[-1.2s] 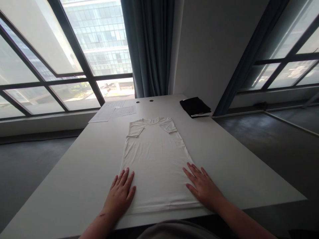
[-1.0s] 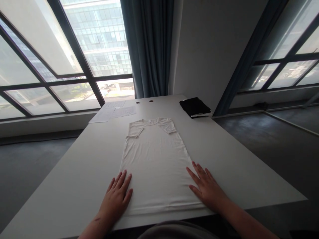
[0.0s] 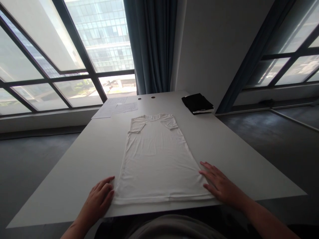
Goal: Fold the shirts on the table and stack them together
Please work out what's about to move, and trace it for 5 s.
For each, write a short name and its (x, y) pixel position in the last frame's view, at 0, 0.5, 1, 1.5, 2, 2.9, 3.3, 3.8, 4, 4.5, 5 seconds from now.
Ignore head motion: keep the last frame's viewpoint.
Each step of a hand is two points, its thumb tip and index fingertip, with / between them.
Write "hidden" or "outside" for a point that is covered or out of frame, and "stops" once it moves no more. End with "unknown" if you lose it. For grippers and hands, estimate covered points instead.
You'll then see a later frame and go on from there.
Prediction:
white T-shirt: (158, 153) (158, 153) (153, 156) (151, 158) (160, 154) (160, 153) (163, 152) (162, 149) (162, 149) (161, 151) (155, 154)
left hand: (112, 191)/(111, 193) (112, 185)/(113, 192) (118, 186)/(118, 188) (116, 195)/(118, 194) (124, 185)/(125, 188) (144, 175)/(145, 160) (142, 186)/(152, 174) (172, 175)/(172, 176) (189, 177)/(193, 174) (191, 185)/(193, 182) (157, 194)/(157, 189)
right hand: (203, 183)/(198, 173) (161, 138)/(159, 141) (130, 126)/(133, 126) (127, 124)/(130, 122) (140, 115)/(141, 117) (149, 119)/(148, 117) (159, 116)/(158, 114) unknown

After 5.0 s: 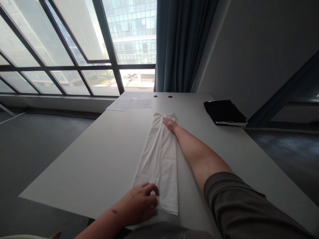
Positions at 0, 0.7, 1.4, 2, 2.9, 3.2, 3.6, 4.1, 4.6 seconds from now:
white T-shirt: (160, 159) (161, 154) (161, 148) (160, 150) (159, 148) (159, 155) (161, 166) (162, 156) (162, 156)
left hand: (155, 214)/(155, 208) (157, 188)/(158, 191) (156, 170)/(156, 172) (152, 185)/(157, 175) (136, 174)/(138, 177) (134, 178)/(140, 176) (136, 200)/(142, 201) (143, 166)/(142, 168) (142, 164)/(143, 163)
right hand: (163, 121)/(163, 119) (170, 127)/(167, 123) (168, 185)/(163, 167) (168, 180)/(163, 179) (170, 175)/(163, 171) (169, 189)/(163, 187) (182, 211)/(175, 209) (179, 168)/(180, 169) (180, 166)/(178, 163)

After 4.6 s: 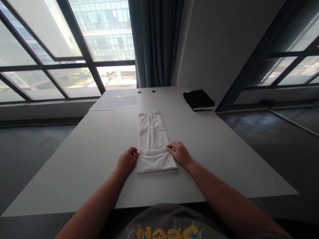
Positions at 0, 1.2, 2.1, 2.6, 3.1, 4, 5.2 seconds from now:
white T-shirt: (154, 143) (154, 142) (157, 156) (155, 160) (156, 154) (157, 159) (158, 161)
left hand: (137, 154)/(137, 153) (139, 176)/(140, 174) (140, 154)/(141, 151) (144, 124)/(144, 120) unknown
right hand: (170, 148)/(167, 147) (177, 169)/(175, 169) (174, 156)/(173, 157) (160, 121)/(159, 119) (161, 118)/(159, 115) (173, 139)/(169, 141) (165, 131)/(165, 127)

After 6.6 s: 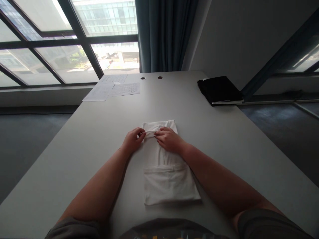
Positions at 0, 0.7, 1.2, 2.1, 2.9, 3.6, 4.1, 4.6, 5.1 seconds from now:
left hand: (144, 134)/(144, 135) (144, 135)/(148, 134) (141, 131)/(144, 130) (147, 129)/(148, 121) (160, 137)/(159, 127) (168, 134)/(171, 134) (168, 138)/(171, 135) (162, 135)/(162, 126) (144, 168)/(145, 163)
right hand: (157, 140)/(154, 139) (163, 136)/(159, 134) (165, 137)/(162, 139) (160, 136)/(155, 131) (176, 140)/(173, 135) (177, 132)/(176, 134) (182, 136)/(177, 136) (176, 137)/(171, 132) (181, 165)/(179, 162)

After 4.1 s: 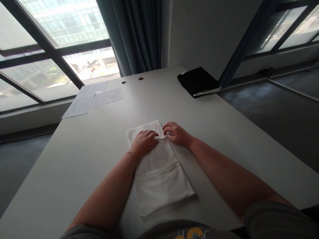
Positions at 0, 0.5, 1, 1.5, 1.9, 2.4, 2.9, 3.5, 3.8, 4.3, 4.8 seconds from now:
white T-shirt: (157, 166) (158, 166) (156, 165) (154, 169) (154, 164) (158, 179) (157, 159) (156, 159) (157, 162) (156, 178) (152, 173)
left hand: (156, 140)/(158, 136) (150, 138)/(149, 129) (135, 177)/(137, 171) (146, 227)/(148, 204) (138, 196)/(147, 186) (136, 207)/(140, 203) (134, 148)/(134, 155) (148, 155)/(146, 143) (144, 154)/(143, 149) (152, 159)/(151, 156) (143, 151)/(144, 151)
right hand: (169, 135)/(164, 136) (164, 136)/(159, 132) (172, 165)/(170, 163) (184, 202)/(172, 184) (181, 178)/(170, 175) (187, 196)/(191, 196) (170, 141)/(173, 143) (160, 149)/(158, 139) (163, 147)/(163, 139) (161, 157)/(156, 154) (160, 160)/(154, 144)

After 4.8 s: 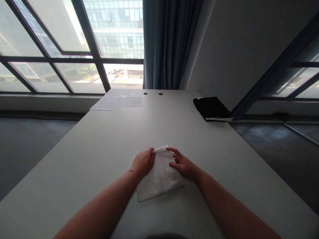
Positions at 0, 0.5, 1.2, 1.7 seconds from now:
white T-shirt: (159, 175) (157, 164) (206, 70) (217, 106)
left hand: (154, 153)/(154, 154) (140, 148)/(141, 152) (136, 146)/(136, 147) (135, 146)/(135, 147)
right hand: (170, 163)/(166, 149) (166, 154)/(159, 149) (218, 71)/(223, 66) (221, 112)/(224, 110)

